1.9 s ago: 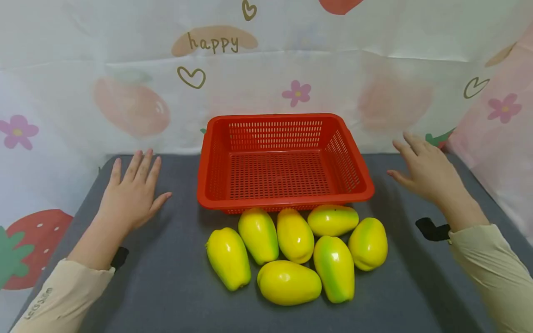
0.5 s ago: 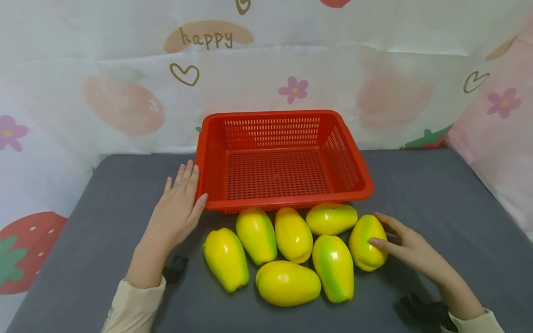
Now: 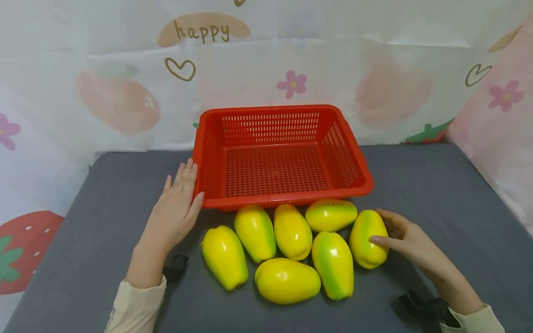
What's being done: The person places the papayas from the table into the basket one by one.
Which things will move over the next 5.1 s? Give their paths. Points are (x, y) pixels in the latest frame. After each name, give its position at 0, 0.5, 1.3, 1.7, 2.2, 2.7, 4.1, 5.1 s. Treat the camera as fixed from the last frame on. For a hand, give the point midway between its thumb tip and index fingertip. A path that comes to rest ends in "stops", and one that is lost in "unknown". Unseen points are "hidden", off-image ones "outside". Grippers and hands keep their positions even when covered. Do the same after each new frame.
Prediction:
yellow-green papaya: (369, 240) (373, 233) (383, 222) (379, 212) (361, 192) (336, 173) (242, 159) (235, 179)
right hand: (362, 217) (363, 215) (378, 208) (376, 200) (359, 181) (333, 162) (242, 146) (233, 166)

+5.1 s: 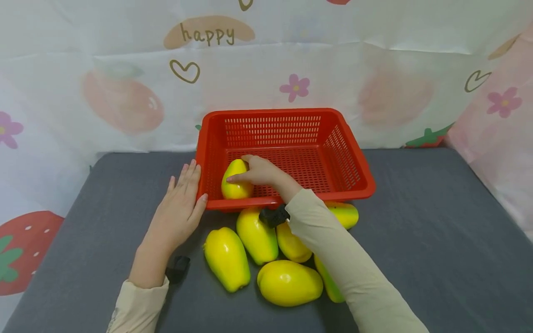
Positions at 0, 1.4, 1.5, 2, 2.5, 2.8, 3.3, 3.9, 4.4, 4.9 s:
yellow-green papaya: (330, 279) (330, 279) (330, 279) (330, 279) (330, 279) (330, 279) (330, 279) (330, 279) (333, 265) (332, 263)
right hand: (235, 168) (245, 161) (246, 160) (268, 166) (315, 188) (340, 195) (358, 208) (344, 240) (332, 242) (331, 244)

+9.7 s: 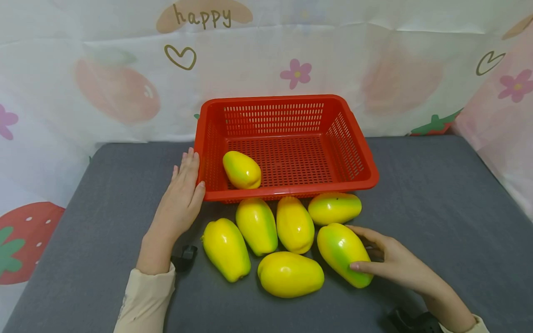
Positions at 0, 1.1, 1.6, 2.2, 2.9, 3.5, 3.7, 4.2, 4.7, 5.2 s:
yellow-green papaya: (345, 254) (348, 248) (352, 243) (355, 242) (347, 208) (323, 169) (316, 162) (299, 155) (287, 153) (278, 158)
right hand: (339, 238) (344, 232) (348, 228) (352, 226) (345, 196) (322, 161) (315, 155) (299, 148) (285, 147) (274, 151)

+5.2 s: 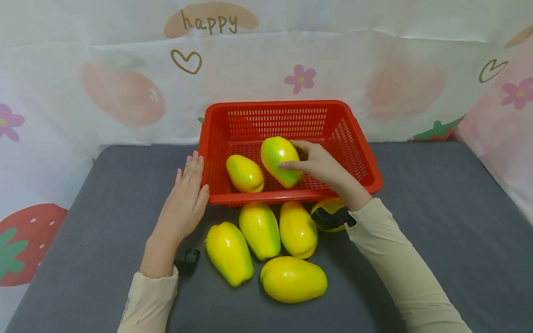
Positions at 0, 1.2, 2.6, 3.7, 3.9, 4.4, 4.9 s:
yellow-green papaya: (281, 162) (281, 175) stops
right hand: (278, 154) (282, 174) (289, 167) (315, 185) (320, 192) (339, 209) (367, 203)

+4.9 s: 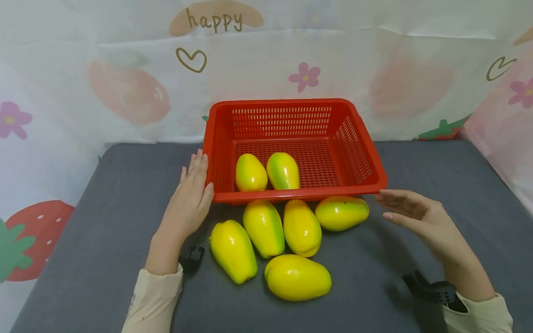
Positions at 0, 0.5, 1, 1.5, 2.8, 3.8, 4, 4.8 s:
right hand: (372, 202) (368, 202) (359, 203) (354, 203) (349, 210) (343, 212) stops

